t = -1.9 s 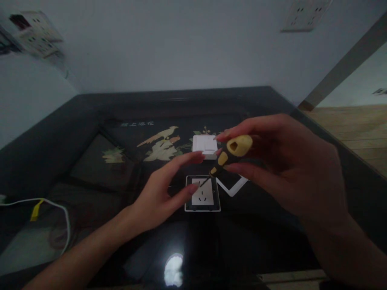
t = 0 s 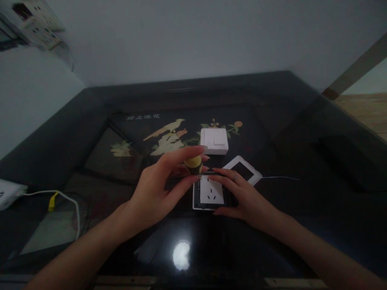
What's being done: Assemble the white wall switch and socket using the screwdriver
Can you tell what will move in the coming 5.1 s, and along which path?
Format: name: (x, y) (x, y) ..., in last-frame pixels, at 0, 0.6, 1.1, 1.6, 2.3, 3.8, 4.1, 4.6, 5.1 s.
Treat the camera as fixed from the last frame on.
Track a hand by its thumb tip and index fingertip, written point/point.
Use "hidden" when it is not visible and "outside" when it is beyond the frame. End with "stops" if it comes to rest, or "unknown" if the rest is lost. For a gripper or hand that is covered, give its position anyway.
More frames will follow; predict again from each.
yellow and black screwdriver: (194, 165) (190, 154) (191, 163) (197, 169) (186, 161) (194, 164) (188, 162) (189, 165) (189, 160)
left hand: (196, 179)/(204, 148) (195, 167)/(205, 155) (190, 168)/(213, 148) (195, 176)/(218, 154) (194, 172)/(204, 149) (186, 173)/(207, 150) (193, 170)/(200, 152) (197, 173)/(202, 154) (194, 172)/(205, 147)

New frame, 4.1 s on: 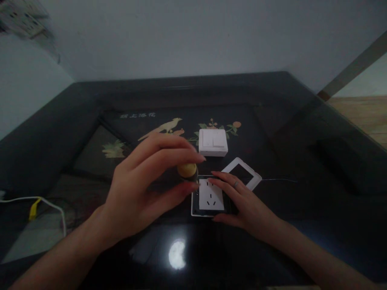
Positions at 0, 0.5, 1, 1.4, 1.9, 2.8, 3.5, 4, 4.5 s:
yellow and black screwdriver: (189, 172) (189, 174) (190, 168) (188, 166) (190, 173) (187, 168) (189, 168) (192, 167) (193, 164)
left hand: (194, 180)/(202, 161) (198, 183)/(205, 163) (194, 181)/(208, 154) (194, 175)/(207, 153) (200, 188)/(211, 161) (187, 179)/(206, 139) (197, 182)/(200, 154) (199, 182)/(208, 150) (193, 175)/(208, 144)

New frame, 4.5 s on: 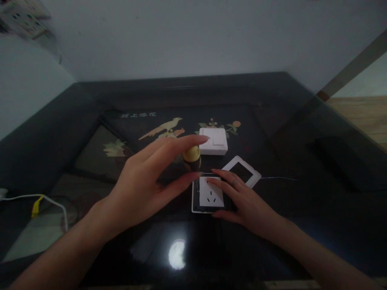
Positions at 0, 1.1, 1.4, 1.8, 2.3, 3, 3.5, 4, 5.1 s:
yellow and black screwdriver: (193, 159) (188, 162) (187, 159) (186, 163) (189, 160) (176, 154) (167, 147) (178, 164) (168, 147)
left hand: (193, 170)/(207, 139) (185, 170)/(204, 143) (188, 170)/(203, 137) (193, 177)/(203, 149) (189, 176)/(206, 138) (186, 167)/(187, 132) (173, 143)/(173, 130) (184, 158)/(185, 149) (173, 139)/(175, 120)
right hand: (214, 211)/(207, 181) (218, 215)/(211, 184) (218, 215)/(211, 184) (218, 216)/(211, 185) (218, 213)/(210, 187) (215, 215)/(210, 192) (216, 210)/(206, 194) (224, 192)/(211, 186) (225, 194)/(211, 188)

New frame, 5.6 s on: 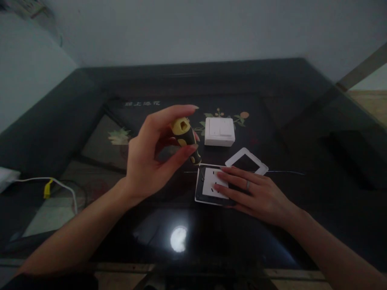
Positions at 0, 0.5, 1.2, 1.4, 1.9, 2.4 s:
yellow and black screwdriver: (187, 139) (193, 144) (199, 148) (196, 149) (189, 148) (191, 148)
left hand: (196, 149)/(194, 106) (197, 156)/(202, 122) (195, 162)/(221, 121) (199, 166)/(209, 129) (198, 163)/(212, 127) (200, 161)/(210, 126)

